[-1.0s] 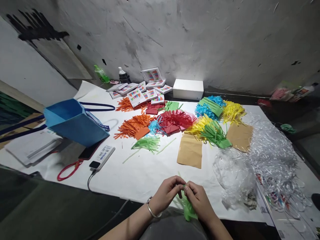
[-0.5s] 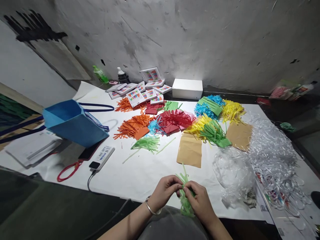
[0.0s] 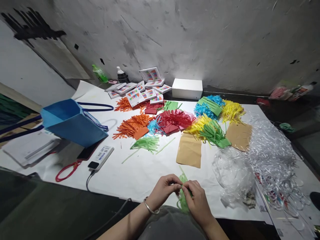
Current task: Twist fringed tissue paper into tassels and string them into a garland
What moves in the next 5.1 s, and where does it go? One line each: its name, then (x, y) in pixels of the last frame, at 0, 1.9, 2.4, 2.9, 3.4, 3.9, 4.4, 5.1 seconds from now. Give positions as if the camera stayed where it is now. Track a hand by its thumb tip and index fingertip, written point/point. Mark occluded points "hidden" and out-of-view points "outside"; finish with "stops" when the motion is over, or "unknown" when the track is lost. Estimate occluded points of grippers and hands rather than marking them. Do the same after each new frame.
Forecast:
light green tissue paper tassel: (183, 196) (131, 153) stops
stack of pink fringed tissue sheets: (190, 117) (190, 117) (190, 117) (190, 117) (183, 123) (185, 142) (180, 158) (178, 162)
left hand: (183, 186)/(182, 187) (176, 138)/(176, 135) (173, 130)/(171, 129) (181, 126)/(183, 126) (180, 114)/(181, 116) (178, 146)/(178, 147) (173, 155)/(174, 153) (173, 156)/(176, 155)
right hand: (184, 187)/(182, 192) (210, 169)/(207, 167) (245, 190)/(241, 187) (247, 175)/(246, 173) (193, 134)/(191, 130) (180, 152)/(178, 149) (174, 153)/(172, 157) (180, 156)/(176, 157)

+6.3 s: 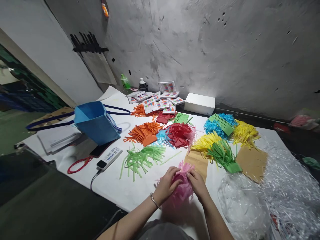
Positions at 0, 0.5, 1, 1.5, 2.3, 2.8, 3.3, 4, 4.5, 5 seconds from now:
stack of pink fringed tissue sheets: (182, 183) (182, 188) (184, 186) (183, 187) (182, 189) (163, 171) (167, 167) (194, 126) (196, 136) (196, 136)
pink fringed tissue paper tassel: hidden hidden hidden hidden hidden (215, 171) (190, 147) (200, 163) (211, 182) (197, 212)
left hand: (180, 179)/(183, 171) (178, 186)/(182, 186) (179, 180)/(181, 181) (181, 181)/(181, 183) (176, 182)/(175, 184) (155, 163)/(156, 156) (158, 161)/(160, 161) (188, 122)/(190, 119) (205, 181)/(206, 166) (183, 166)/(182, 171)
right hand: (186, 172)/(186, 178) (187, 181)/(186, 185) (185, 182)/(188, 185) (187, 184)/(183, 188) (205, 171)/(203, 173) (220, 159)/(219, 158) (190, 134)/(190, 135) unknown

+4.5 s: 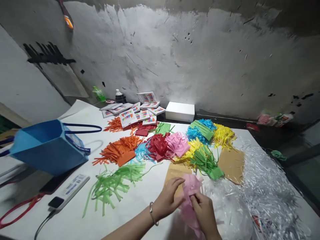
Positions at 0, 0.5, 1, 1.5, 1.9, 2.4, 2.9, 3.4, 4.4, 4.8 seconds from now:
pink fringed tissue paper tassel: (190, 200) outside (177, 239) (166, 226) (162, 228) (162, 224) (162, 224) (162, 221) (162, 223) (159, 222)
pink fringed tissue paper tassel: hidden (165, 206) (141, 179) stops
left hand: (184, 200)/(185, 182) (160, 187)/(160, 193) (176, 233)/(181, 221) (145, 239)/(157, 222) outside (157, 215)/(158, 218) (158, 233)/(160, 233) (154, 215)/(152, 219) (153, 221)/(153, 223) (156, 226)/(155, 224)
right hand: (191, 193)/(190, 205) (183, 210)/(180, 205) (182, 236)/(178, 224) outside/(164, 237) outside/(163, 239) (166, 232)/(164, 225) (164, 234)/(162, 231) (172, 217)/(173, 219) (172, 220)/(172, 222) (163, 223)/(162, 226)

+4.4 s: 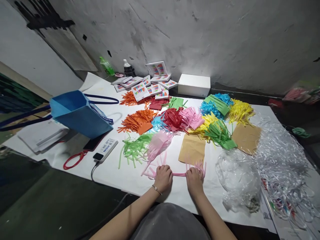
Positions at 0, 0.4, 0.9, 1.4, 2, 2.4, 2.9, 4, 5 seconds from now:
pink fringed tissue paper tassel: (179, 175) (177, 174) (176, 175) (180, 175) (179, 174) (184, 183) (204, 184) (211, 190) (183, 188)
left hand: (172, 173)/(172, 174) (175, 176)/(174, 175) (174, 175)/(174, 176) (174, 172)/(174, 173) (179, 173)/(179, 177) (192, 174)/(189, 176) (218, 176)/(214, 178) (220, 176)/(215, 175) (181, 180)/(181, 178)
right hand: (188, 173)/(187, 175) (180, 175)/(179, 177) (178, 176)/(177, 177) (187, 175)/(187, 177) (182, 175)/(180, 176) (192, 175)/(189, 172) (217, 179)/(211, 180) (228, 181)/(221, 183) (183, 182)/(179, 188)

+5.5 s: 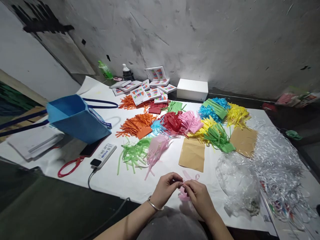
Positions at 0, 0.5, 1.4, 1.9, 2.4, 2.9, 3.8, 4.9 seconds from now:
pink fringed tissue paper tassel: (184, 192) (179, 197) (113, 160) stops
pink fringed tissue paper tassel: (158, 149) (158, 149) (162, 143) (169, 163) (174, 179) (178, 180) (174, 178) (173, 177)
left hand: (183, 183)/(183, 182) (173, 187)/(179, 187) (162, 146)/(160, 139) (171, 173)/(178, 168) (169, 187)/(175, 183) (172, 191)/(177, 187) (170, 173)/(168, 176) (170, 175)/(168, 175)
right hand: (185, 185)/(182, 190) (178, 186)/(177, 190) (171, 179)/(168, 175) (180, 172)/(173, 168) (184, 187)/(181, 177) (213, 179)/(213, 168) (179, 181)/(178, 178) (178, 180)/(177, 180)

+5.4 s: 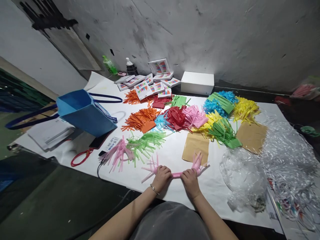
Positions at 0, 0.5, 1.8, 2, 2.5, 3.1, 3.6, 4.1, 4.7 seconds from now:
pink fringed tissue paper tassel: (177, 175) (176, 173) (177, 173) (176, 172) (183, 181) (209, 186) (215, 188) (222, 192) (229, 207)
left hand: (173, 175)/(172, 177) (171, 173)/(172, 174) (174, 173)/(174, 175) (175, 173)/(175, 176) (187, 176)/(183, 178) (214, 181)/(209, 185) (217, 174)/(211, 177) (227, 176)/(223, 179) (233, 178)/(235, 180)
right hand: (181, 176)/(180, 177) (182, 173)/(181, 173) (182, 173)/(180, 174) (177, 174)/(176, 173) (189, 174)/(187, 174) (217, 181)/(212, 179) (217, 178)/(215, 174) (229, 183)/(224, 188) (239, 200)/(232, 206)

